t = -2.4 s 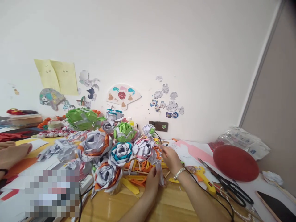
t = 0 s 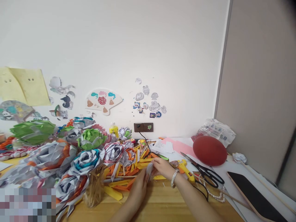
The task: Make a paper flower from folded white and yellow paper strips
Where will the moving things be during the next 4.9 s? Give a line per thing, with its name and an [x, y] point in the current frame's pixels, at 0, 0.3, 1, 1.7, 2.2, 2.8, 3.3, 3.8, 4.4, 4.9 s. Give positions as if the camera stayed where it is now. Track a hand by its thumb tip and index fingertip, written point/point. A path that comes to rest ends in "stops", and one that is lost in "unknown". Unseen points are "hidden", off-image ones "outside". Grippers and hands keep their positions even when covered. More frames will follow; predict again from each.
stack of folded white paper strips: [149, 171] [146, 171] [144, 169] [145, 171] [146, 172] [144, 167] [144, 172] [145, 179] [152, 177] [154, 174]
folded white paper strip: hidden [152, 173] [152, 169] [152, 166] [152, 165] [153, 172] [153, 179] [153, 169] hidden hidden
left hand: [150, 174]/[152, 169] [148, 172]/[150, 171] [151, 170]/[151, 167] [151, 172]/[150, 173] [150, 173]/[150, 173] [146, 166]/[147, 173] [144, 173]/[145, 177] [147, 183]/[145, 172] [148, 181]/[151, 168] [150, 179]/[149, 167]
right hand: [151, 162]/[151, 167] [154, 166]/[152, 166] [153, 160]/[150, 160] [153, 162]/[152, 157] [156, 162]/[155, 158] [157, 165]/[154, 162] [158, 170]/[154, 168] [159, 164]/[157, 163] [153, 169]/[149, 170] [199, 153]/[196, 156]

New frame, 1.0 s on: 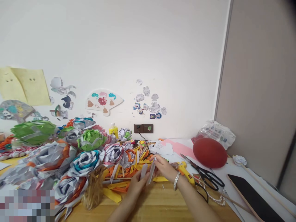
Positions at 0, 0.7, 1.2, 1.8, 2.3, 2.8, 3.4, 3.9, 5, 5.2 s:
stack of folded white paper strips: [144, 171] [145, 173] [146, 174] [145, 169] [143, 175] [144, 181] [152, 179] [155, 176] [149, 185] [148, 185]
folded white paper strip: [152, 171] [152, 168] [152, 167] [153, 174] [153, 181] [153, 171] hidden hidden hidden hidden
red balloon: [210, 153] [210, 153] [210, 153] [210, 153] [210, 153] [210, 153] [210, 153] [215, 151] [212, 155] [212, 155]
left hand: [151, 172]/[151, 169] [151, 175]/[150, 175] [150, 175]/[150, 175] [145, 168]/[147, 175] [144, 176]/[145, 179] [146, 185]/[145, 174] [148, 184]/[150, 170] [149, 181]/[148, 169] [145, 175]/[147, 176] [145, 175]/[147, 178]
right hand: [153, 162]/[150, 162] [153, 164]/[152, 158] [156, 164]/[155, 160] [157, 167]/[154, 164] [158, 172]/[154, 170] [159, 166]/[157, 165] [153, 172]/[149, 172] [199, 156]/[197, 159] [152, 174]/[148, 173] [154, 171]/[149, 171]

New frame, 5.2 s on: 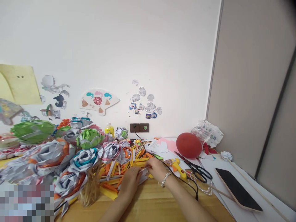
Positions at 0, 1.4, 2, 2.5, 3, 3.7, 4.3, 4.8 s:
stack of folded white paper strips: [143, 176] [138, 187] stops
folded white paper strip: hidden [146, 169] [132, 163] [131, 168] [134, 167] [138, 166] stops
folded white paper strip: hidden hidden hidden [138, 202] [140, 171] [141, 169] [143, 162] [141, 168]
left hand: [141, 172]/[143, 174] [143, 171]/[142, 170] [136, 163]/[137, 159] [131, 161]/[130, 168] unknown
right hand: [149, 167]/[144, 168] [151, 166]/[144, 164] [144, 167]/[143, 160] [146, 203]/[143, 198] [146, 172]/[144, 172] [145, 167]/[143, 169] [144, 167]/[143, 166] [142, 168]/[142, 169]

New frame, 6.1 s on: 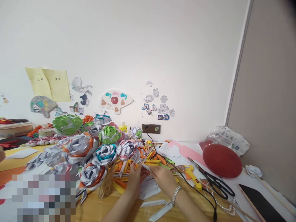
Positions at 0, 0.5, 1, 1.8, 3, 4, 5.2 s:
left hand: [142, 161]/[139, 163] [143, 161]/[141, 162] [143, 161]/[140, 160] [148, 162]/[146, 165] [140, 163]/[139, 165] [143, 162]/[142, 167] unknown
right hand: [152, 172]/[148, 168] [151, 174]/[147, 169] [153, 173]/[151, 172] [153, 173]/[151, 172] [157, 167]/[154, 168] [157, 161]/[154, 165] [154, 172]/[151, 159]

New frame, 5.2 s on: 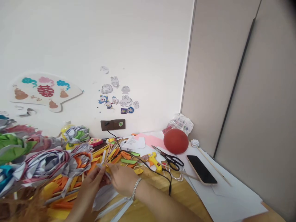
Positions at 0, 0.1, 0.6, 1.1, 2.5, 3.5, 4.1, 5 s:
folded white paper strip: [107, 174] [109, 173] [110, 175] [112, 178] [113, 184] [98, 177] [99, 177] [113, 180]
folded yellow paper strip: [108, 168] [110, 168] [112, 173] [113, 174] [116, 183] hidden hidden hidden
right hand: [111, 177]/[108, 163] [112, 176]/[109, 163] [114, 169]/[114, 172] [113, 173]/[108, 174] [116, 206]/[109, 166] [110, 206]/[109, 200] [110, 201]/[108, 202] [116, 173]/[111, 173]

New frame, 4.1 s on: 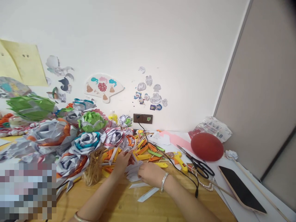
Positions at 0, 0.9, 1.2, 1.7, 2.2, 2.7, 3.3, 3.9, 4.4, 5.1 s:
folded white paper strip: [134, 157] [144, 163] [145, 164] [145, 164] [143, 165] [143, 168] [144, 161] [146, 161] [142, 162] [138, 163]
left hand: [135, 149]/[133, 157] [146, 155]/[145, 160] [146, 155]/[145, 161] [145, 154]/[145, 161] [147, 156]/[147, 164] [148, 158]/[150, 166] [148, 158]/[145, 164] [148, 158]/[147, 165] unknown
right hand: [140, 178]/[139, 179] [147, 158]/[143, 157] [147, 160]/[144, 155] [145, 180]/[140, 149] [145, 164]/[143, 148] [145, 154]/[148, 158] [145, 153]/[146, 156] [146, 153]/[146, 156] [144, 169]/[140, 163] [146, 165]/[141, 163]

